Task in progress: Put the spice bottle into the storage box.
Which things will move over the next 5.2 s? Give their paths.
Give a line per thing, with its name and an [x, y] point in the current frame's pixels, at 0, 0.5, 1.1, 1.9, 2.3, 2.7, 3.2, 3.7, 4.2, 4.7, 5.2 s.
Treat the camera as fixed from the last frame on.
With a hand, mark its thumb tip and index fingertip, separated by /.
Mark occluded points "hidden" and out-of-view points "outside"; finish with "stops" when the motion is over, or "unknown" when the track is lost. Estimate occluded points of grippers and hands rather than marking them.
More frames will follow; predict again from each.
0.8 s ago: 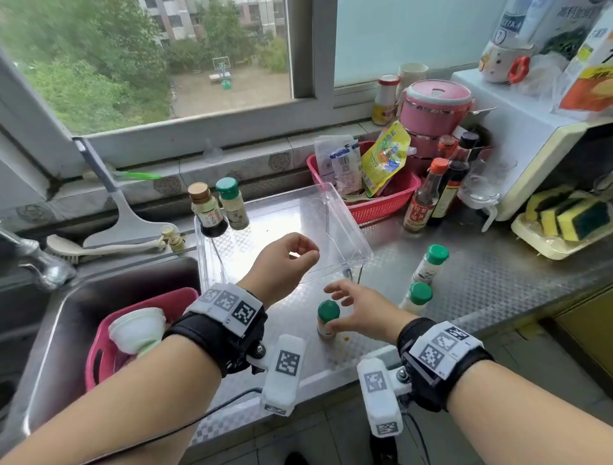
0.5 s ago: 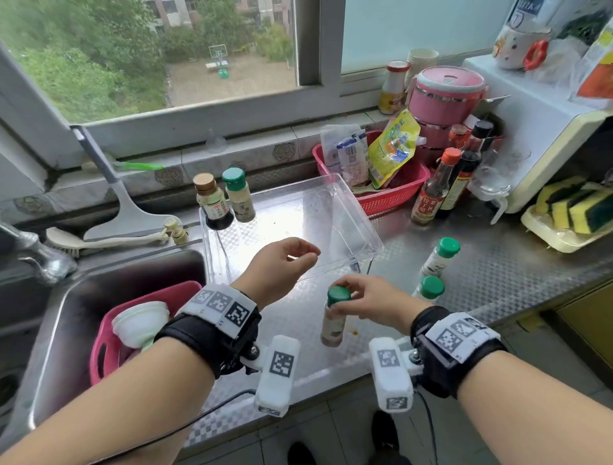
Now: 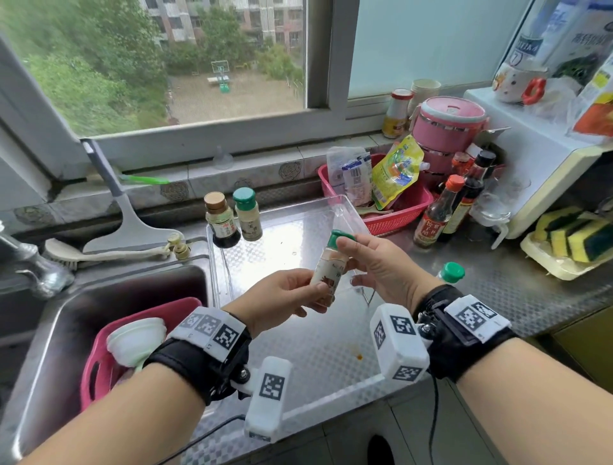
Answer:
green-capped spice bottle with orange powder: [331, 263] [300, 220] [268, 208] stops
green-capped spice bottle: [428, 321] [428, 321] [428, 321] [428, 321] [428, 321] [425, 316] [444, 300] [443, 278] [397, 221] [306, 194] [291, 206]
green-capped spice bottle: [448, 275] [448, 275] [448, 275] [448, 275] [448, 275] [448, 275] [454, 279] [450, 275] [423, 221] [341, 208] [314, 200]
left hand: [327, 285]/[333, 288] [240, 255]/[238, 244] [215, 265]/[207, 240] [238, 232]/[218, 210] [401, 252]/[398, 236] [436, 326]/[431, 289] [456, 288]/[439, 280] [460, 260]/[446, 255] [402, 196]/[406, 188] [317, 187]/[316, 169] [294, 195]/[292, 179]
right hand: [337, 243]/[328, 246] [299, 204]/[301, 202] [257, 199]/[266, 192] [307, 209]/[314, 193] [408, 233]/[410, 234] [453, 260]/[455, 266] [458, 277]/[456, 255] [446, 271]/[446, 261] [424, 197]/[410, 198] [340, 199]/[338, 189] [309, 192]/[307, 180]

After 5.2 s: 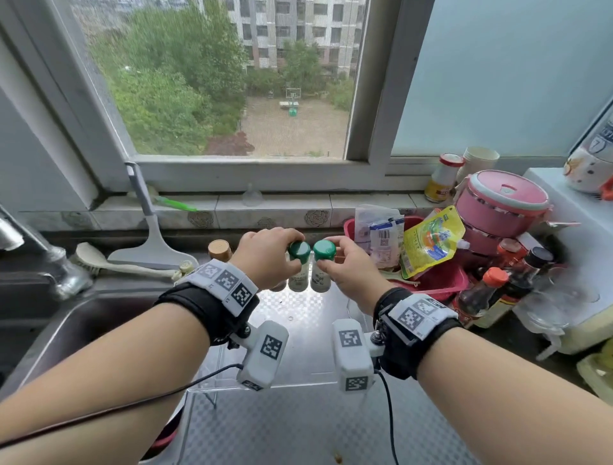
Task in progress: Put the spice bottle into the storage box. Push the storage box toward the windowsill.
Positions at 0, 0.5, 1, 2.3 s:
clear plastic storage box: [292, 326] [292, 326] [285, 321] [280, 255]
left hand: [300, 259]/[304, 238] [304, 255]/[304, 225] [215, 287]/[192, 274] [230, 261]/[208, 244]
right hand: [317, 259]/[319, 243] [316, 263]/[319, 239] [360, 290]/[385, 283] [342, 247]/[350, 240]

